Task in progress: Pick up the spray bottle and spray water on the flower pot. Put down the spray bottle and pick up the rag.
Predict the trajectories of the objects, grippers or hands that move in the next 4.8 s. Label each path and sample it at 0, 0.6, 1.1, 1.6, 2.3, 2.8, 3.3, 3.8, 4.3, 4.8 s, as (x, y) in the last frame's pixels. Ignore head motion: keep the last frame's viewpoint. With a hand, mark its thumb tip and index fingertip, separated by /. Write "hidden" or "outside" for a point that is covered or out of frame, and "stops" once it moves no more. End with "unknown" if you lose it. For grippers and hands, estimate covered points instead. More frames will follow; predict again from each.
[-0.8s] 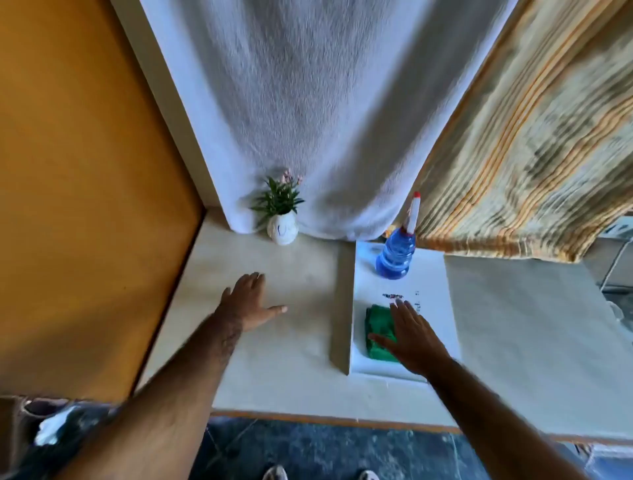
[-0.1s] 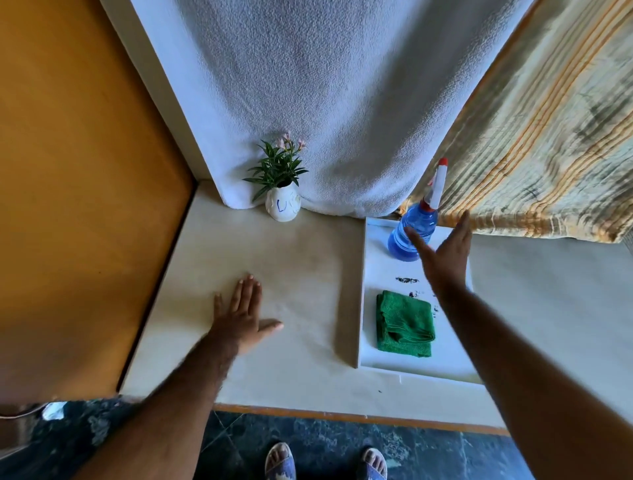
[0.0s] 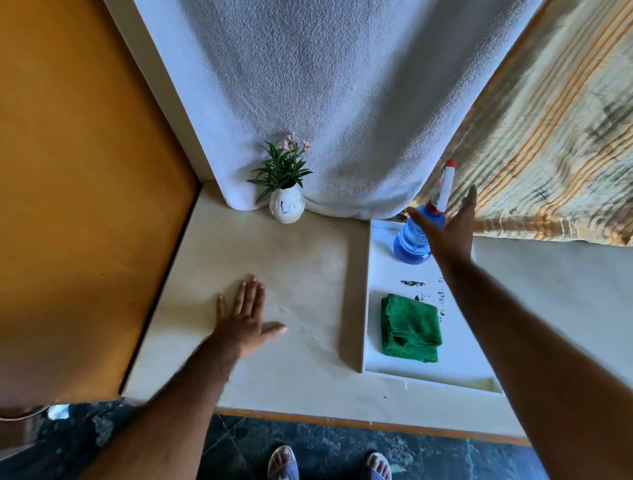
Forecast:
blue spray bottle: (420, 230) (415, 230) (328, 276) (312, 281) (314, 281) (318, 257) (419, 222) (420, 237) (426, 237) (426, 237)
green rag: (410, 328) (410, 328) (410, 328) (410, 328) (410, 328) (410, 328) (410, 328) (410, 328) (410, 328) (402, 315)
right hand: (408, 212)/(467, 193) (414, 208)/(418, 187) (300, 246)/(301, 236) (277, 227)/(291, 241) (282, 233)/(289, 242) (310, 205)/(310, 216) (427, 172)/(439, 163) (418, 200)/(433, 196) (383, 334)/(417, 290) (423, 348)/(408, 309)

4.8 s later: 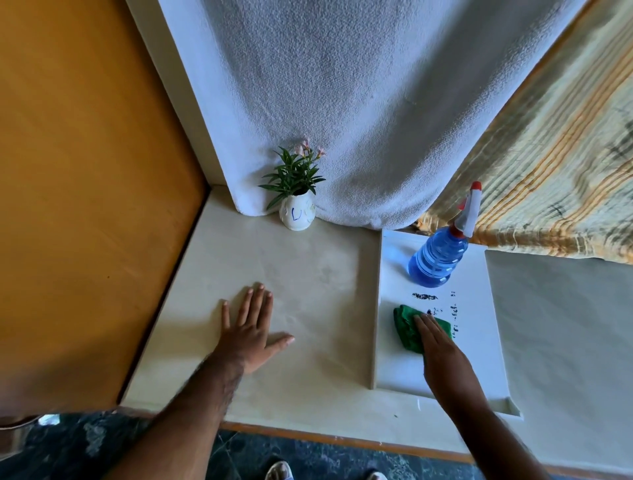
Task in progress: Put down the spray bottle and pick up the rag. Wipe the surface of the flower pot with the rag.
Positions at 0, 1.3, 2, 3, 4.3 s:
green rag: (420, 330) (258, 210) (255, 218) (274, 221) (275, 229)
right hand: (437, 364)/(421, 323) (288, 229)/(278, 221) (283, 234)/(275, 230) (313, 241)/(299, 228) (317, 247)/(300, 228)

